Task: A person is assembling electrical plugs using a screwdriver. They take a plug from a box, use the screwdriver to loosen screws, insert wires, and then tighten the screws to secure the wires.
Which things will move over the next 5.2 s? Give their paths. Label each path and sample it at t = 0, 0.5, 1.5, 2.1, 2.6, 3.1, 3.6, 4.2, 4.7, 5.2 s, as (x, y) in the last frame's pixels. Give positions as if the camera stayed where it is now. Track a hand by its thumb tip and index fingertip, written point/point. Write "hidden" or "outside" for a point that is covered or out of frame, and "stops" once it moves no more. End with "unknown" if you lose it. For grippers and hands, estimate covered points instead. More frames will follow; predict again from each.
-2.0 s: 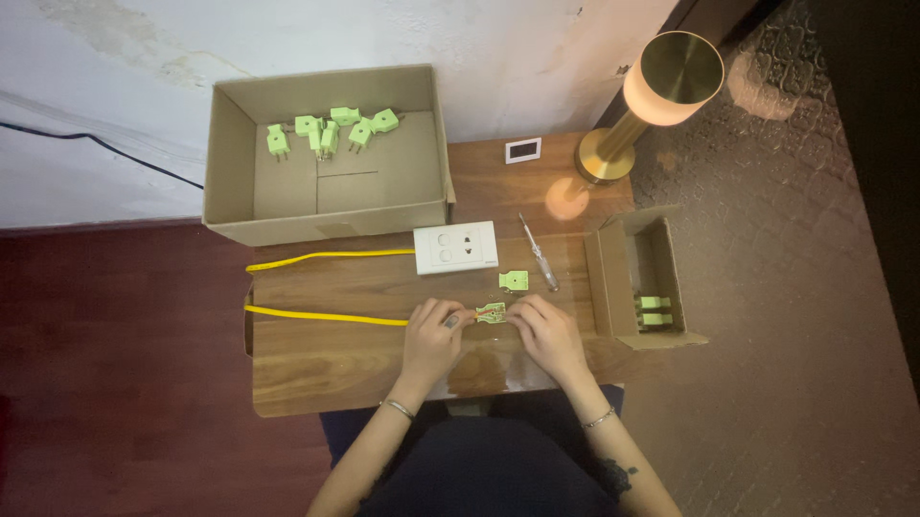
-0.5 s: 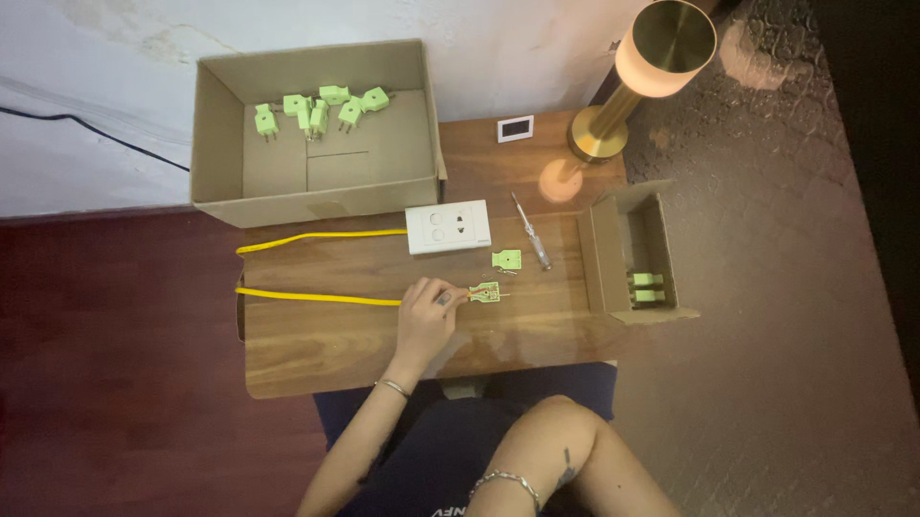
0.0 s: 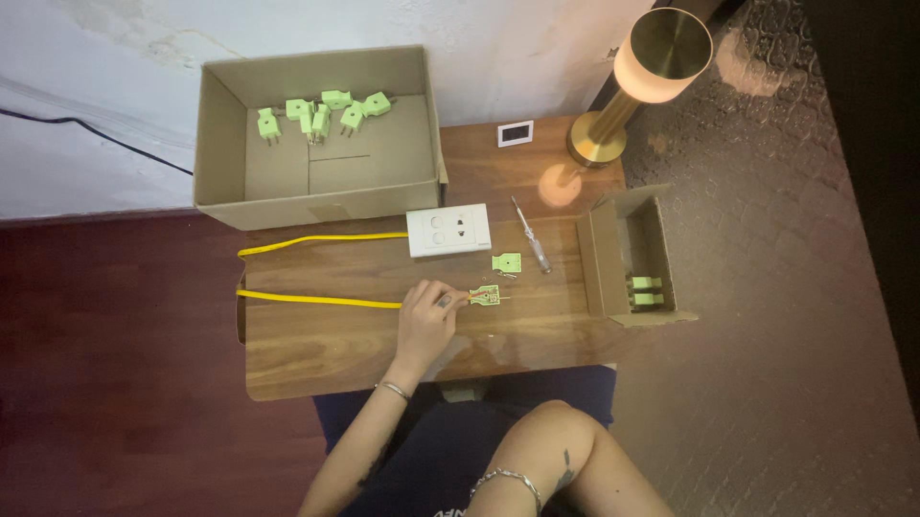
small metal plug prong: (509, 276) (509, 276) (503, 279) (501, 289) (497, 288) (495, 289) (494, 288) (503, 288) stops

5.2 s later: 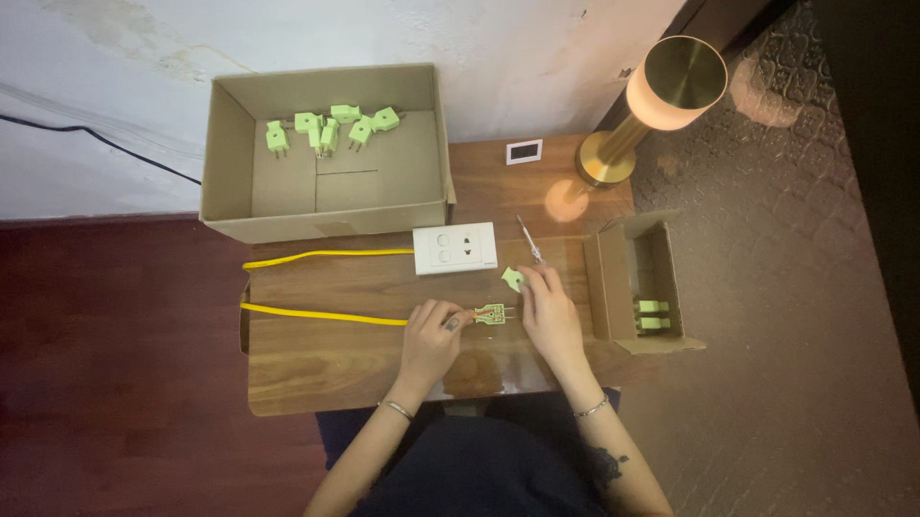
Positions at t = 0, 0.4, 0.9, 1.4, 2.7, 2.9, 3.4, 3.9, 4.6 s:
green plug cover: (513, 279) (516, 280) (500, 310) (491, 314) (492, 319) (492, 316) (496, 314) (496, 319) (491, 321)
left hand: (474, 318)/(471, 318) (472, 317)/(472, 317) (468, 316)/(472, 317) (465, 315)/(471, 317) (489, 325)/(488, 311) (491, 327)/(488, 314) (486, 323)/(484, 324) (490, 330)/(488, 332) (486, 301)/(488, 298)
right hand: (523, 289)/(518, 272) (517, 296)/(521, 273) (504, 324)/(499, 300) (496, 326)/(490, 304) (496, 329)/(493, 314) (498, 327)/(499, 308) (506, 326)/(508, 324) (493, 329)/(494, 314) (493, 331)/(495, 313)

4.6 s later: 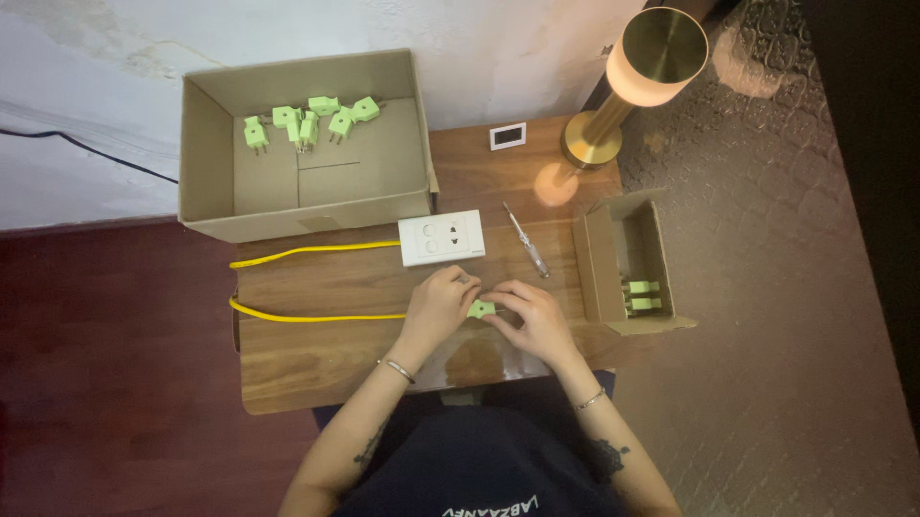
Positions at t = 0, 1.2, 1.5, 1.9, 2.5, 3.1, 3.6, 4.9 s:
green plug body: (482, 310) (487, 309) (487, 309) (485, 310) (485, 311) (481, 303) (481, 274) (489, 281)
green plug cover: (482, 309) (487, 307) (487, 307) (485, 309) (485, 310) (481, 300) (481, 273) (489, 280)
left hand: (476, 289)/(478, 286) (478, 314)/(479, 306) (477, 316)/(477, 306) (472, 321)/(474, 311) (468, 324)/(474, 316) (473, 315)/(474, 303) (479, 286)/(477, 275) (487, 294)/(487, 282)
right hand: (484, 319)/(484, 301) (485, 318)/(485, 302) (485, 318)/(484, 301) (483, 317)/(483, 300) (485, 321)/(482, 301) (501, 299)/(498, 283) (491, 294)/(489, 289) (493, 281)/(503, 278)

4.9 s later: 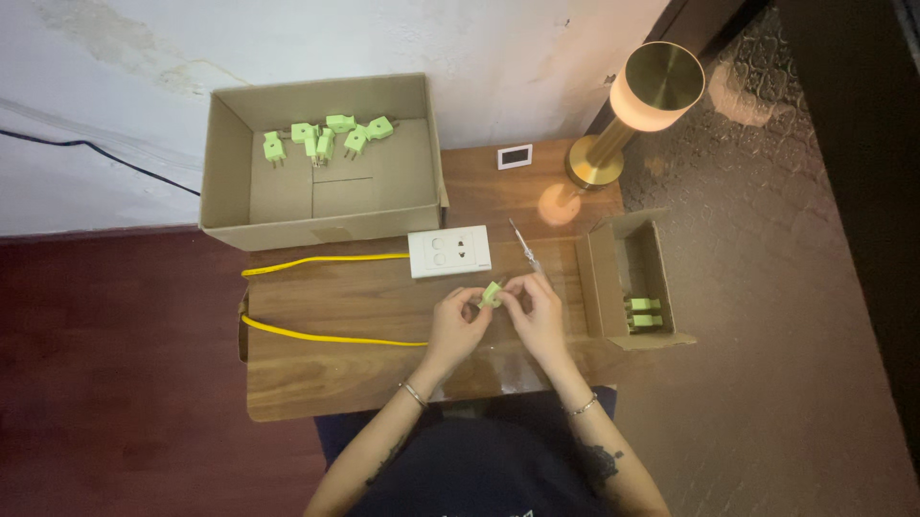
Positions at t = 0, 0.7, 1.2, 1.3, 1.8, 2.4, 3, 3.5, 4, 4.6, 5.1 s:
clear-handled screwdriver: (529, 256) (534, 275) (535, 324) (528, 326) (517, 317) (517, 307) stops
right hand: (496, 294)/(506, 291) (533, 287)/(545, 288) (538, 338)/(538, 328) (533, 340)/(532, 329) (525, 333)/(524, 327) (521, 315)/(526, 301) (526, 327)/(526, 324) (516, 320)/(527, 323) (522, 329)/(521, 328) (516, 318)/(522, 316) (527, 328)/(516, 322)

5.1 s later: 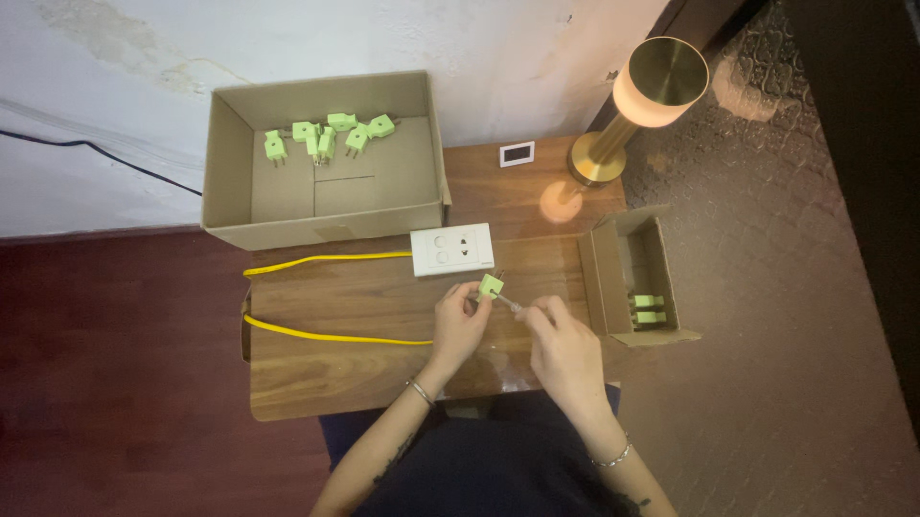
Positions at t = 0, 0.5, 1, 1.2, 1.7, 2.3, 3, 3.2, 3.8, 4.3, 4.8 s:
right hand: (533, 329)/(522, 323) (517, 316)/(530, 317) (527, 323)/(531, 305) (523, 330)/(529, 318) (525, 326)/(539, 329) (536, 324)/(538, 315) (533, 327)/(535, 318) (530, 321)/(537, 322) (537, 327)/(538, 315) (529, 317)/(539, 320) (536, 320)/(540, 313)

